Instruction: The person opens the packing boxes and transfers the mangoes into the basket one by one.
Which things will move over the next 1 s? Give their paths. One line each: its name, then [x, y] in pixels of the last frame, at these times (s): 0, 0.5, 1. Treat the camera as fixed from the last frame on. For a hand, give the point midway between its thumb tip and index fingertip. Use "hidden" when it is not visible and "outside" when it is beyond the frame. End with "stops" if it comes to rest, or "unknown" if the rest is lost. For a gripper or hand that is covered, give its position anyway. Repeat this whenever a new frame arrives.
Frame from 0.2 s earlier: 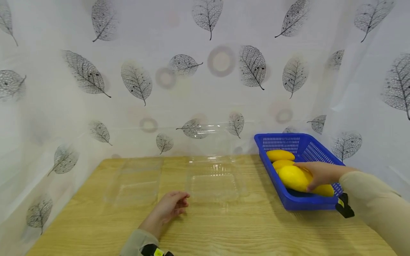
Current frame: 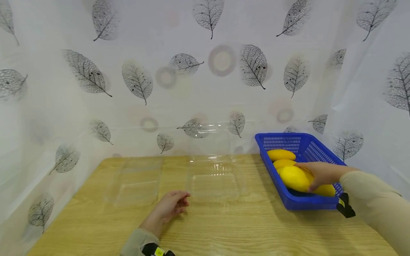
yellow mango: [297, 178] [298, 186] [301, 190]
right hand: [301, 179] [303, 187] [304, 190]

